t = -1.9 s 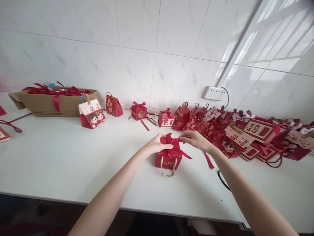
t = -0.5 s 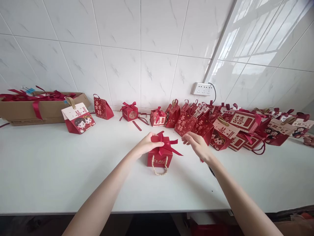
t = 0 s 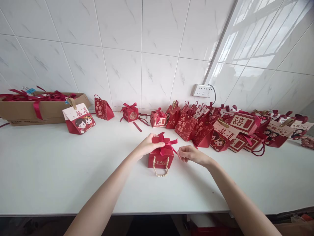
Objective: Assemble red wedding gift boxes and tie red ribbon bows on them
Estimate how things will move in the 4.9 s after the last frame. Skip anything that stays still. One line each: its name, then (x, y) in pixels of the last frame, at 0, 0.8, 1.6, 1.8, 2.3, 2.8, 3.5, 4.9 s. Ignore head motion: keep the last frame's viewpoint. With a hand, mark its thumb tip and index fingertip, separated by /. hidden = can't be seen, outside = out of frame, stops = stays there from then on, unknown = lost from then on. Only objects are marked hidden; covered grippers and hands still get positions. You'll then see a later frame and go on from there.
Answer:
red gift box with ribbon bow and rope handles: (161, 155) (162, 155) (154, 141) (160, 136) (161, 135) (163, 141) (166, 142) (166, 142)
left hand: (167, 142)/(160, 141) (164, 137)/(162, 139) (131, 121)/(139, 122) (149, 126)/(149, 122) (162, 138)/(153, 123) (165, 145)/(157, 128) (159, 136)/(153, 140) (159, 137)/(154, 142)
right hand: (176, 153)/(180, 159) (167, 139)/(165, 142) (166, 143)/(165, 133) (170, 140)/(173, 129) (170, 139)/(169, 134) (172, 137)/(173, 147) (176, 135)/(176, 142) (174, 136)/(175, 143)

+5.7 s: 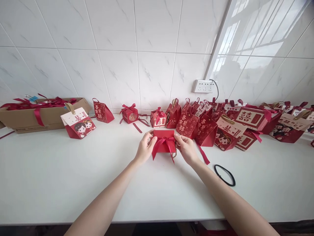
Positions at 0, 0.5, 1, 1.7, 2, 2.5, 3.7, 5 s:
left hand: (156, 136)/(153, 142) (165, 146)/(155, 129) (167, 148)/(156, 128) (162, 140)/(158, 132) (158, 137)/(154, 140) (168, 142)/(157, 129) (164, 141)/(156, 133) (165, 143)/(157, 134)
right hand: (175, 134)/(177, 144) (175, 133)/(177, 145) (172, 137)/(178, 131) (167, 141)/(173, 130) (169, 140)/(172, 129) (168, 141)/(171, 130) (168, 153)/(169, 128) (173, 137)/(174, 143)

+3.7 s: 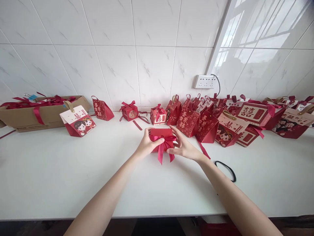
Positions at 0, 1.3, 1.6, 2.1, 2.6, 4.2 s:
left hand: (164, 138)/(156, 130) (165, 140)/(157, 131) (165, 140)/(157, 132) (164, 139)/(156, 131) (165, 140)/(156, 132) (155, 132)/(151, 138)
right hand: (167, 151)/(169, 125) (173, 134)/(174, 140) (172, 133)/(175, 137) (172, 135)/(174, 140) (172, 134)/(171, 140) (177, 134)/(174, 133)

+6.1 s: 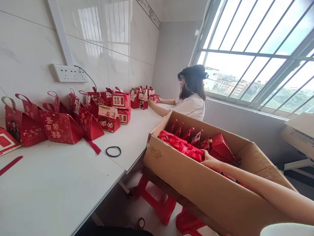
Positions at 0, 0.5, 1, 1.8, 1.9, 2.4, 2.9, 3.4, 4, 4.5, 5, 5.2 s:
right hand: (197, 161)/(199, 149) (208, 154)/(203, 141) (154, 145)/(152, 139) outside outside outside outside outside outside outside outside outside

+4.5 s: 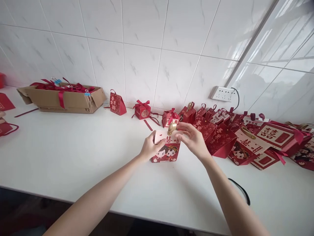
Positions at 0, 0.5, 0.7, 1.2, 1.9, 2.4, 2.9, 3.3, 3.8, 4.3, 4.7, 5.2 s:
red and cream cartoon couple gift box with gold loop: (166, 147) (172, 145) (172, 147) (171, 150) (172, 151) (172, 153) (175, 154) (174, 154) (174, 154) (175, 155) (175, 155) (172, 144)
left hand: (166, 139)/(163, 136) (171, 135)/(167, 134) (173, 138)/(170, 137) (169, 140)/(168, 141) (171, 142)/(166, 125) (173, 144)/(171, 143) (172, 142)/(169, 146) (173, 142)/(170, 145) (173, 142)/(169, 145) (174, 143)/(170, 145) (173, 143)/(169, 147) (167, 137)/(167, 135)
right hand: (176, 134)/(177, 124) (170, 129)/(170, 124) (176, 129)/(176, 127) (178, 139)/(174, 125) (189, 143)/(182, 145) (179, 140)/(180, 144) (177, 141)/(179, 145) (177, 141)/(179, 143) (177, 141)/(180, 142) (177, 140)/(180, 143) (177, 141)/(180, 144) (168, 150)/(179, 135)

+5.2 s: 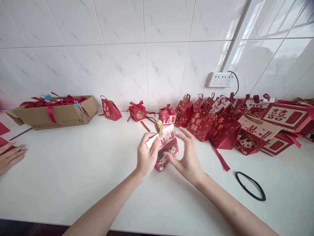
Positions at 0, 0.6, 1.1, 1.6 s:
red and cream cartoon couple gift box with gold loop: (164, 148) (173, 166) (177, 164) (181, 166)
left hand: (162, 139)/(162, 137) (161, 138)/(162, 146) (168, 147)/(165, 157) (171, 153)/(171, 155)
right hand: (165, 154)/(174, 135) (179, 142)/(177, 146) (181, 142)/(181, 137) (188, 141)/(188, 138)

